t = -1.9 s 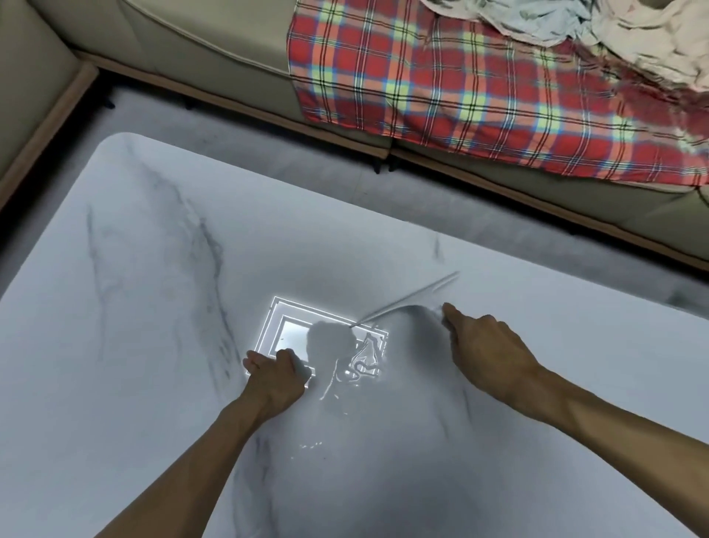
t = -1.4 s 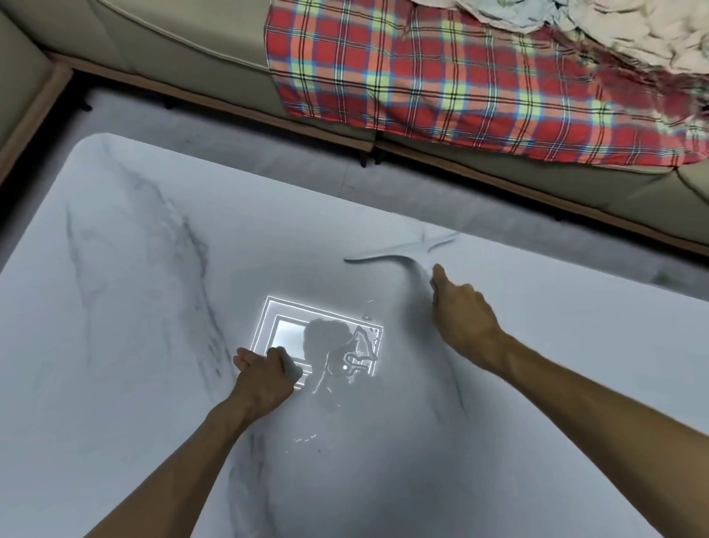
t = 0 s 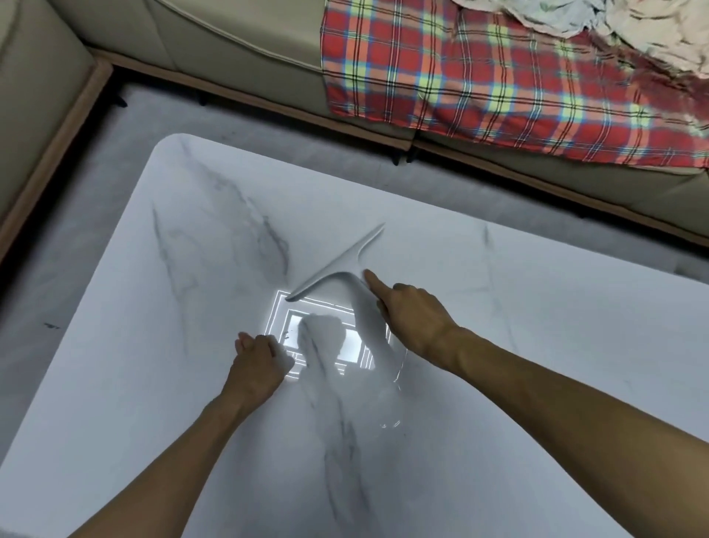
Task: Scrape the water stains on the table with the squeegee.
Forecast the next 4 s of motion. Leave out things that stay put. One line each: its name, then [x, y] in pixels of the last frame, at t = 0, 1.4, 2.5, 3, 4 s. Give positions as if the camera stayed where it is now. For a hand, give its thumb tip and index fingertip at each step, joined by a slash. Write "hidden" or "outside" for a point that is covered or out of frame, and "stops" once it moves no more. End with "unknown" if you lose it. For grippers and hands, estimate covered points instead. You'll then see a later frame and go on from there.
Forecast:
white plastic squeegee: [349, 265] [505, 397] [472, 464] outside outside
left hand: [271, 364]/[265, 349] [367, 496]/[369, 507] outside outside outside
right hand: [384, 301]/[368, 269] [563, 425]/[524, 392] [529, 484]/[501, 453] outside/[286, 529] outside

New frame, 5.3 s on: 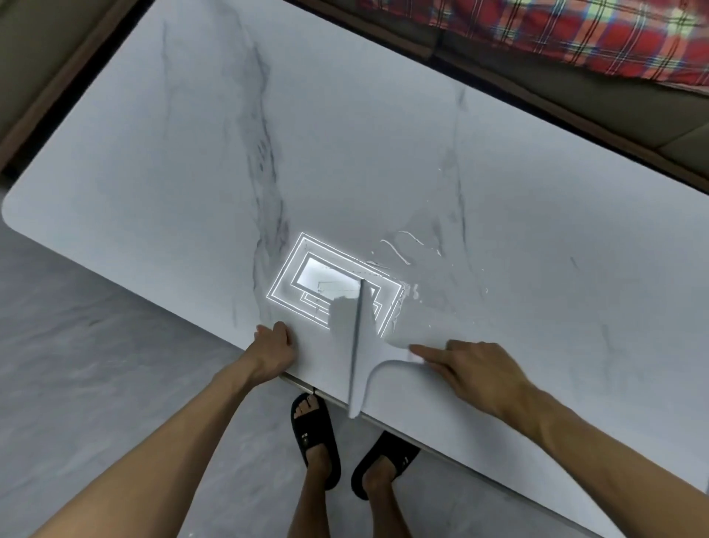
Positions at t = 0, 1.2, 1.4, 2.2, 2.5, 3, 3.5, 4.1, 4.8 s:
white plastic squeegee: [378, 352] [430, 289] [367, 283] [454, 281] [322, 255] [238, 250] [439, 233] [269, 258] [243, 220]
left hand: [279, 346]/[285, 346] [279, 317]/[281, 316] [262, 304]/[268, 298] [299, 285]/[303, 281] [262, 273]/[262, 264] [220, 296]/[220, 288] [326, 259]/[324, 260] [202, 289]/[202, 278] [190, 302]/[195, 288]
right hand: [429, 356]/[407, 339] [478, 300]/[459, 284] [412, 290]/[395, 275] [502, 296]/[486, 278] [355, 256]/[336, 246] [284, 242]/[256, 236] [494, 240]/[472, 226] [303, 253]/[282, 247] [281, 216]/[269, 216]

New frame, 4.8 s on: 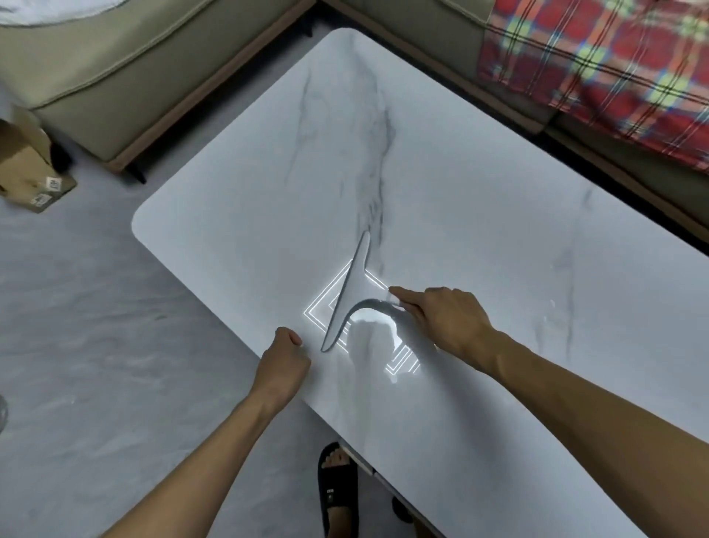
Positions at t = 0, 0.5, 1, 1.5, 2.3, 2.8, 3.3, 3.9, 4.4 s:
white plastic squeegee: [364, 291] [599, 348] [679, 186] [680, 284] [680, 332] outside outside outside [698, 330]
left hand: [294, 359]/[300, 345] [456, 342]/[460, 342] [491, 332]/[494, 328] [496, 318]/[497, 305] [510, 367]/[511, 362] [529, 356]/[517, 336] [535, 360]/[519, 338] [525, 355]/[528, 367] [506, 381]/[525, 373]
right hand: [405, 298]/[389, 291] [670, 368]/[640, 343] [697, 212]/[682, 199] outside/[695, 293] outside/[695, 339] outside outside outside outside

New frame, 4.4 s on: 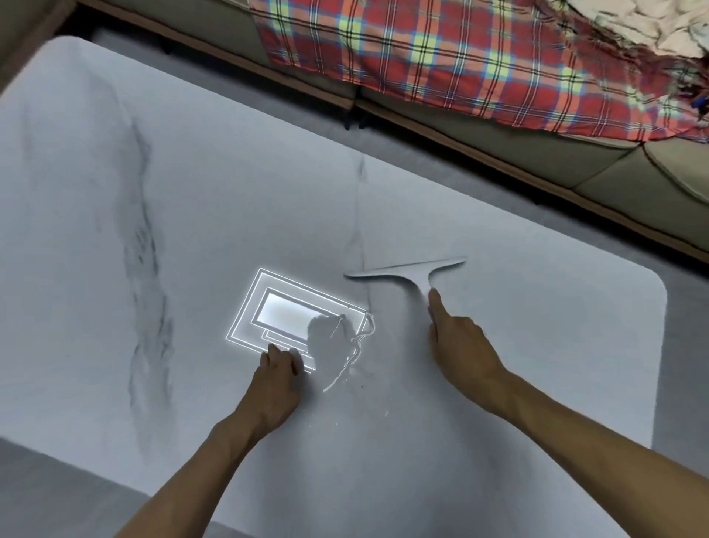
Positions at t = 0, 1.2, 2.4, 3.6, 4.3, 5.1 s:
white plastic squeegee: [419, 276] [313, 372] [212, 392] [373, 516] [179, 488] outside
left hand: [283, 382]/[294, 369] [214, 463]/[225, 458] [157, 496]/[168, 473] [213, 524]/[224, 502] [157, 524]/[157, 507] outside
right hand: [441, 327]/[436, 284] [356, 410]/[337, 370] [264, 394]/[239, 377] outside/[407, 502] [250, 485]/[213, 466] outside

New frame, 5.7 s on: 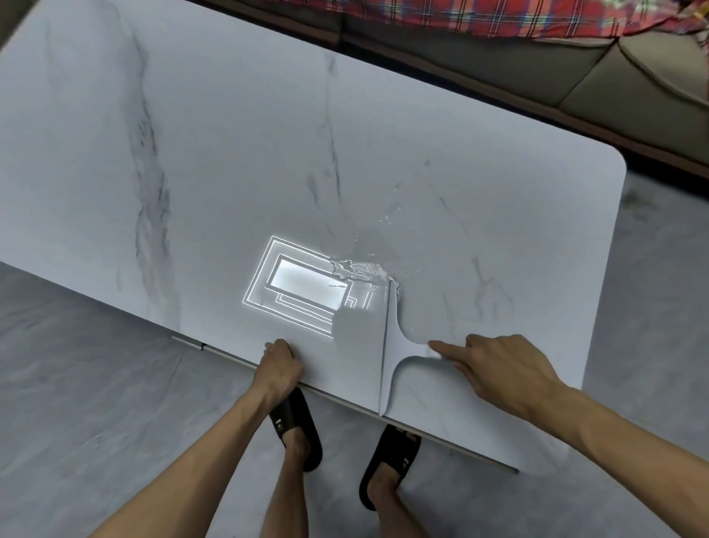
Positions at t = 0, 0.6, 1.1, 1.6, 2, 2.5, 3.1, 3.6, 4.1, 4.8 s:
white plastic squeegee: [402, 348] [363, 343] [258, 350] [325, 315] [419, 326] [323, 335] [192, 313] [341, 322] [337, 244] [415, 203]
left hand: [285, 368]/[291, 363] [272, 377]/[276, 366] [230, 358]/[233, 353] [253, 361]/[257, 349] [275, 357]/[281, 351] [239, 354]/[245, 347] [188, 338]/[189, 332] [246, 350]/[249, 335] [287, 285]/[279, 282] [349, 245]/[344, 244]
right hand: [452, 356]/[426, 336] [426, 342]/[395, 328] [316, 339]/[280, 331] [381, 315]/[359, 303] [465, 332]/[443, 314] [367, 336]/[349, 323] [228, 310]/[216, 301] [396, 327]/[378, 311] [380, 245]/[360, 239] [455, 206]/[434, 195]

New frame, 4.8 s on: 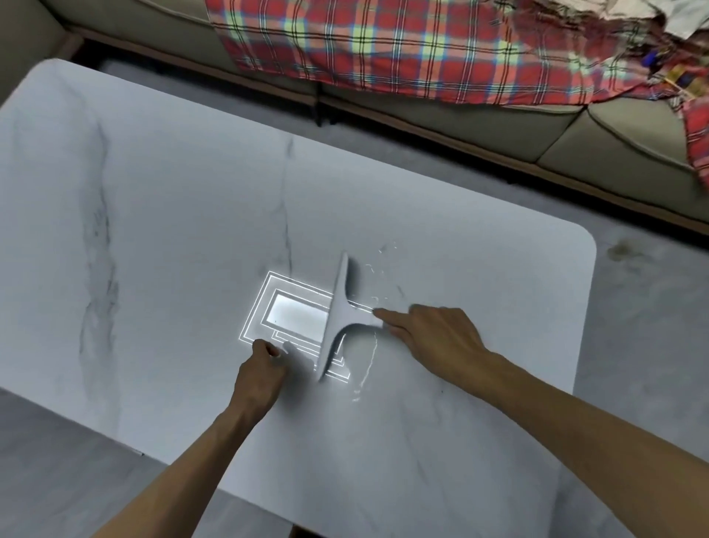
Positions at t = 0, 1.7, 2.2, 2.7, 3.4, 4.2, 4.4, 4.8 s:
white plastic squeegee: [348, 315] [431, 186] [473, 202] [479, 262] [414, 238] [359, 211] [327, 275] [323, 308]
left hand: [281, 356]/[277, 353] [349, 325]/[344, 310] unknown
right hand: [389, 320]/[369, 305] [457, 214]/[445, 189] [494, 226]/[486, 203] [499, 305]/[499, 266] [434, 295]/[430, 253] [369, 260]/[366, 224] [368, 320]/[347, 282] [353, 338]/[334, 308]

